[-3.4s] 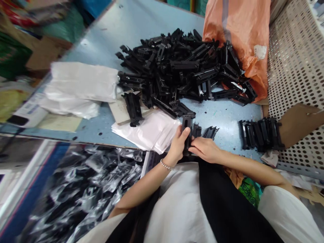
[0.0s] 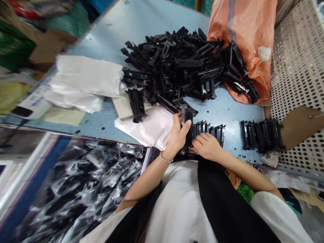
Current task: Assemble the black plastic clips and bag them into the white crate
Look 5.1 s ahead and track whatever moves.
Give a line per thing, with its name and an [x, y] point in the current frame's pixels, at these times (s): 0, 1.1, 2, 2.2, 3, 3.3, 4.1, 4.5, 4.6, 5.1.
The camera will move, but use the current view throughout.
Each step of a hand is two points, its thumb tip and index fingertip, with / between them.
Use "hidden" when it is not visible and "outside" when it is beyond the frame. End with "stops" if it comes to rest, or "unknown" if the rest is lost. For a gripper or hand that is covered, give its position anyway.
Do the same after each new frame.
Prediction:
black plastic clip set: [187, 127] [183, 134] [158, 139] [148, 138] [147, 130] [95, 157] hidden hidden hidden hidden
black plastic clip set: hidden [198, 136] [198, 136] [198, 136] [198, 136] [198, 136] [198, 131] [167, 130] [174, 127] [189, 149]
clear plastic bag: hidden hidden [159, 129] [159, 127] [163, 131] [124, 155] hidden hidden hidden hidden
clear plastic bag: hidden hidden hidden hidden hidden hidden [164, 130] [160, 132] [161, 132] [171, 129]
left hand: [190, 120]/[185, 115] [179, 132]/[181, 124] [149, 127]/[147, 126] [140, 127]/[146, 124] [166, 155]/[173, 142] [133, 170]/[140, 159] [159, 136]/[157, 139] [163, 136]/[161, 138] [159, 133]/[159, 136] [165, 136]/[169, 124]
right hand: [189, 146]/[193, 145] [200, 147]/[203, 132] [176, 149]/[170, 148] [169, 144]/[163, 149] [168, 145]/[168, 144] [169, 160]/[164, 152] [196, 142]/[199, 131] [175, 137]/[175, 136] [178, 133]/[180, 132] [196, 149]/[183, 152]

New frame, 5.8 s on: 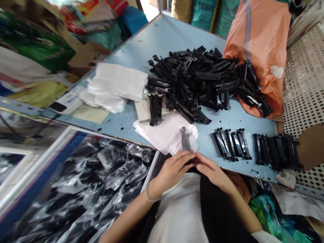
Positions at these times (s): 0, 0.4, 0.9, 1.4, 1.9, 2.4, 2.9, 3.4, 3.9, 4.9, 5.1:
black plastic clip set: [221, 144] [209, 141] [216, 143] [206, 140] [183, 119] [178, 144] [175, 136] hidden hidden hidden hidden
black plastic clip set: [232, 144] [232, 144] [232, 144] [232, 144] [232, 144] [232, 144] [232, 144] [232, 142] [223, 143] [188, 117] [189, 114]
clear plastic bag: [185, 142] [87, 197] hidden hidden hidden hidden hidden hidden hidden hidden hidden
clear plastic bag: hidden hidden [181, 137] [180, 136] [173, 136] [177, 135] [179, 135] hidden hidden hidden hidden
clear plastic bag: hidden hidden hidden hidden hidden hidden hidden hidden [182, 137] [176, 137] [176, 138]
left hand: [187, 166]/[194, 156] [130, 172]/[121, 179] [172, 137]/[173, 140] [171, 136]/[168, 135] [159, 137]/[166, 135] [164, 139]/[173, 128] [182, 156]/[189, 147] unknown
right hand: [197, 162]/[192, 154] [212, 146]/[209, 135] [212, 154]/[218, 143] [211, 152]/[207, 149] [184, 132]/[182, 128] [190, 145]/[180, 154] [183, 157]/[180, 148] [232, 146]/[237, 140] [226, 152]/[229, 147] [192, 126]/[188, 128] [193, 124]/[189, 126]

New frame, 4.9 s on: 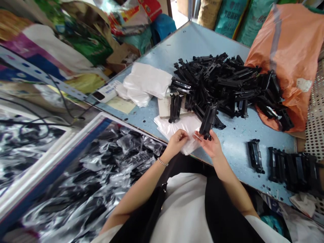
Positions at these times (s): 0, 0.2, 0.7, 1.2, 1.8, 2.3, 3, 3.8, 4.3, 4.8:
black plastic clip set: [208, 120] [209, 118] [210, 133] [199, 134] hidden hidden hidden hidden hidden hidden
black plastic clip set: [255, 155] [255, 155] [255, 155] [255, 155] [247, 146] [234, 146] [199, 133] [196, 135] hidden hidden
clear plastic bag: [191, 137] [191, 138] [192, 138] [199, 135] [135, 183] hidden hidden hidden hidden hidden
left hand: [187, 138]/[187, 137] [184, 141]/[191, 140] [180, 140]/[188, 135] [193, 160]/[208, 150] [141, 183]/[131, 187] [176, 147]/[178, 147] [183, 136]/[185, 136] [195, 163]/[204, 152] unknown
right hand: [209, 129]/[204, 130] [210, 128]/[206, 128] [213, 145]/[204, 146] [195, 152]/[195, 151] [246, 151]/[248, 142] [233, 155]/[237, 145] [203, 139]/[199, 138] [197, 151]/[196, 151] [200, 158]/[197, 153] [209, 151]/[207, 148]

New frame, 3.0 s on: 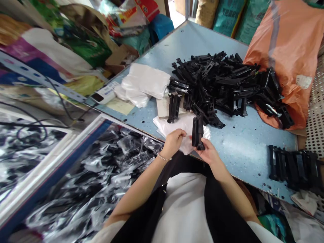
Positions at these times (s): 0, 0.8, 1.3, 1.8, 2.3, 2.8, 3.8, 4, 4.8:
clear plastic bag: [189, 138] [196, 136] hidden hidden hidden hidden hidden hidden hidden
black plastic clip: [174, 107] [174, 107] [174, 107] [174, 107] [175, 98] [222, 143] [221, 151] [222, 160] [224, 138]
left hand: [182, 136]/[185, 136] [194, 163]/[203, 151] unknown
right hand: [202, 139]/[198, 138] [196, 150]/[195, 151] [199, 157]/[196, 152] [209, 150]/[207, 147] [203, 144]/[200, 139] [235, 135]/[231, 140] [226, 161]/[225, 159] [227, 166]/[229, 167] [229, 153]/[227, 160]

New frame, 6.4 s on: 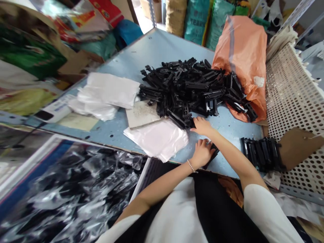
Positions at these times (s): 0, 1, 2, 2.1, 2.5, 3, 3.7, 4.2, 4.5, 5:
black plastic clip: [190, 122] [202, 142] [200, 149] hidden hidden hidden hidden hidden hidden hidden
black plastic clip: hidden [196, 116] [200, 123] [196, 133] [203, 143] [188, 143] [200, 149] hidden hidden hidden
black plastic clip: hidden hidden hidden hidden hidden hidden [221, 126] [208, 142] [194, 139] [184, 144]
left hand: [212, 148]/[212, 144] [207, 140]/[205, 136] [198, 137]/[196, 130] [201, 134]/[199, 130] [208, 141]/[204, 142] [193, 138]/[189, 134] [205, 140]/[205, 133] [213, 142]/[209, 139] [200, 133]/[199, 135] [188, 140]/[183, 132]
right hand: [193, 127]/[194, 120] [212, 133]/[209, 140] [205, 132]/[204, 132] [204, 141]/[204, 142] [211, 129]/[208, 135] [204, 132]/[201, 135] [228, 128]/[227, 132] [218, 129]/[215, 133] [201, 145]/[201, 146] [208, 151]/[211, 142]

